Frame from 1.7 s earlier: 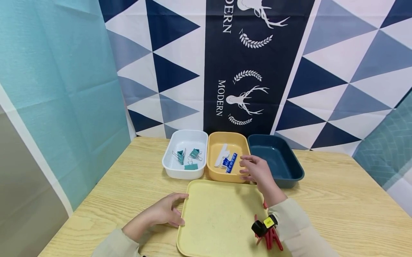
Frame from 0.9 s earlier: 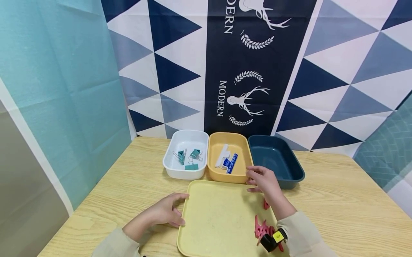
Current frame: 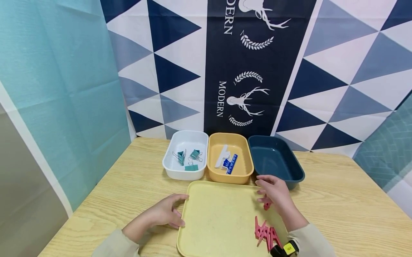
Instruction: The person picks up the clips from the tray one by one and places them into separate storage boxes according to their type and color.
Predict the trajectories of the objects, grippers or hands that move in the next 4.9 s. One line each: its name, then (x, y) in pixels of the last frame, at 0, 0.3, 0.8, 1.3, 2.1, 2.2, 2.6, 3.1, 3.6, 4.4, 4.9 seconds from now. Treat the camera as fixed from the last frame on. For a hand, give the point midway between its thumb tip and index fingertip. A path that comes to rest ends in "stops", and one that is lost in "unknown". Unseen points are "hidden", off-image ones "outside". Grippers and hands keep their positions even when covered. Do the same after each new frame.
red clothespin: (267, 203) (267, 203) (266, 203) (264, 201) (264, 198) (265, 197) (267, 193) (270, 187) (273, 179) (277, 173) (278, 168)
right hand: (264, 179) (268, 182) (274, 190) (268, 199) (269, 197) (269, 197) (271, 193) (274, 188) (277, 179) (281, 172) (282, 167)

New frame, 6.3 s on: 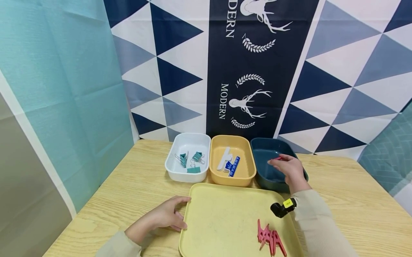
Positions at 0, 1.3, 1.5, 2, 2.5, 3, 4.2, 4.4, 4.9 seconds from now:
red clothespin: (276, 159) (265, 168) stops
right hand: (281, 158) (284, 155) (284, 154) (285, 155) (281, 158) (279, 162) (279, 183) (281, 188) (284, 198)

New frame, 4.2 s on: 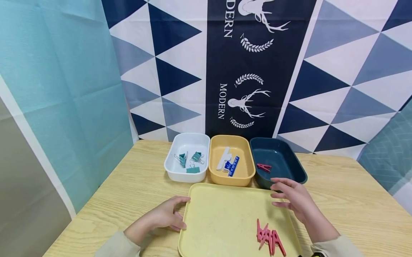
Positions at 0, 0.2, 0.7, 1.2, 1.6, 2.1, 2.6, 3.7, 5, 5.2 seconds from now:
red clothespin: (276, 241) (276, 241) (276, 241) (276, 241) (276, 241) (274, 241) (277, 240) (284, 225) (287, 209) (287, 207)
right hand: (278, 183) (280, 188) (283, 198) (282, 214) (277, 235) (278, 243) (281, 238) (286, 221) (289, 205) (290, 201)

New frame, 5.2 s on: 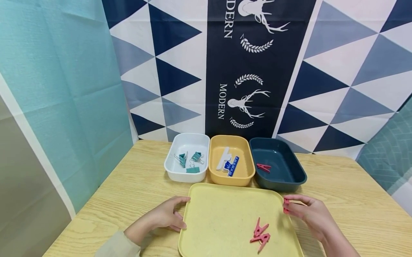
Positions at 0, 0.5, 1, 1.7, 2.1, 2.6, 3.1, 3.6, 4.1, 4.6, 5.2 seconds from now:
red clothespin: (286, 206) (287, 202) (290, 198) (288, 191) (289, 187) (287, 181) (284, 175) (281, 171) (279, 167) (277, 165) (264, 173)
right hand: (290, 201) (292, 197) (295, 193) (293, 186) (295, 182) (294, 177) (291, 172) (288, 167) (284, 162) (285, 160) (281, 158)

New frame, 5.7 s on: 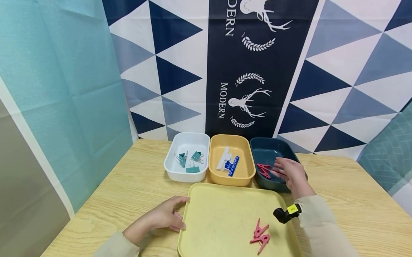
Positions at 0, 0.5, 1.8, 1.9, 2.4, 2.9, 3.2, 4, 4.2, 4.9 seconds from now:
red clothespin: (259, 229) (259, 229) (259, 229) (259, 229) (259, 229) (259, 229) (259, 229) (253, 222) (253, 222) (254, 215)
right hand: (284, 158) (283, 159) (282, 171) (281, 173) (277, 181) (273, 194) (271, 204) (266, 218) (266, 220) (265, 216)

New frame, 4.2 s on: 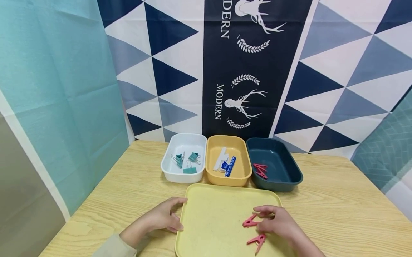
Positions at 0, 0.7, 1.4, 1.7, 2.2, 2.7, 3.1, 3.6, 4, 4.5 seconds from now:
red clothespin: (250, 221) (250, 214) (255, 204) (258, 200) (263, 192) (268, 185) (272, 180) (274, 175) (276, 171) (277, 166)
right hand: (262, 220) (262, 216) (268, 204) (269, 201) (274, 192) (280, 185) (284, 180) (286, 176) (288, 171) (289, 166)

